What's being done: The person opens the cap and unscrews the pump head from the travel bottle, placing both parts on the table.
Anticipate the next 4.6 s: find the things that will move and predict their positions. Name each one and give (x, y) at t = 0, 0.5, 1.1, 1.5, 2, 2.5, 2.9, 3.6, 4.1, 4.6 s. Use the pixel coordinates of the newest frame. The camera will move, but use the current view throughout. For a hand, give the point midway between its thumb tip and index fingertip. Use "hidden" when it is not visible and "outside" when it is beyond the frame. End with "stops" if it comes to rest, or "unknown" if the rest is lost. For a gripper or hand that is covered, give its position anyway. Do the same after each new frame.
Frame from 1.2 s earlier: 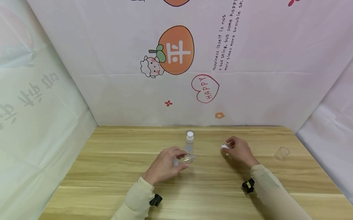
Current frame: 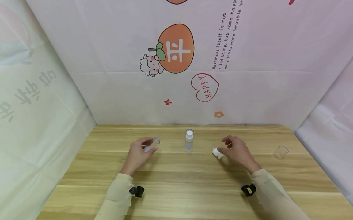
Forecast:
clear travel bottle body: (152, 145) (140, 144) (132, 145) (129, 144) stops
left hand: (159, 144) (145, 141) (136, 141) (132, 141) (129, 140) (129, 140) (129, 141) (129, 140) (128, 135) (136, 131)
right hand: (223, 145) (223, 147) (220, 152) (217, 154) (216, 155) stops

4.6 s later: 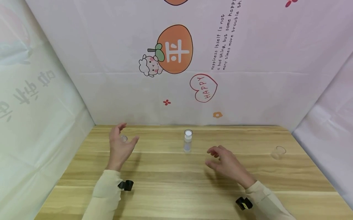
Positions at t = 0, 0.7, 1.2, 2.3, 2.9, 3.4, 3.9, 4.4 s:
clear plastic cap: (188, 133) (188, 133) (188, 133) (188, 133) (188, 133) (188, 133) (188, 134) (190, 140)
left hand: (135, 131) (166, 136) (181, 140) (191, 142) (193, 142) (194, 142) (193, 143) (190, 148)
right hand: (210, 158) (204, 162) (200, 166) (198, 165) (200, 162) stops

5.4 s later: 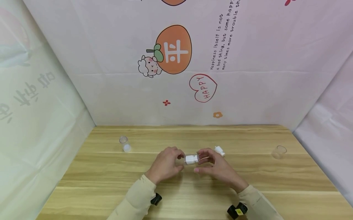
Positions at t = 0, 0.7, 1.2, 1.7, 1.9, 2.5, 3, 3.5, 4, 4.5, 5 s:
white pump head: (191, 159) (196, 163) (197, 164) (197, 165) (197, 165) stops
clear plastic cap: (195, 159) (199, 162) (200, 163) (200, 164) (200, 164) stops

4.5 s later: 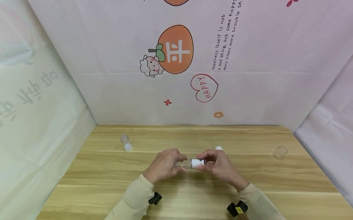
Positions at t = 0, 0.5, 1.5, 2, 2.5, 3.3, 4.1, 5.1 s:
clear travel bottle body: (183, 164) (183, 163) (181, 162) (178, 162) (176, 162) stops
white pump head: (197, 163) (198, 161) (196, 160) (192, 160) (191, 160) stops
clear plastic cap: (201, 163) (201, 161) (203, 160) (208, 159) (219, 157) (227, 159) (232, 161) (240, 161)
left hand: (190, 166) (191, 165) (189, 164) (186, 164) (184, 164) stops
right hand: (200, 164) (200, 162) (201, 160) (209, 159) (218, 157) (228, 157) (232, 161) (240, 160)

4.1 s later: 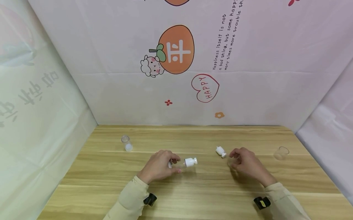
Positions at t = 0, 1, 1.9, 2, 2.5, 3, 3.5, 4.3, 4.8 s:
clear plastic cap: (233, 161) (241, 161) (247, 160) stops
right hand: (233, 162) (241, 161) (247, 159) (247, 159) (247, 159) (247, 155) (241, 153) (217, 160) (207, 162)

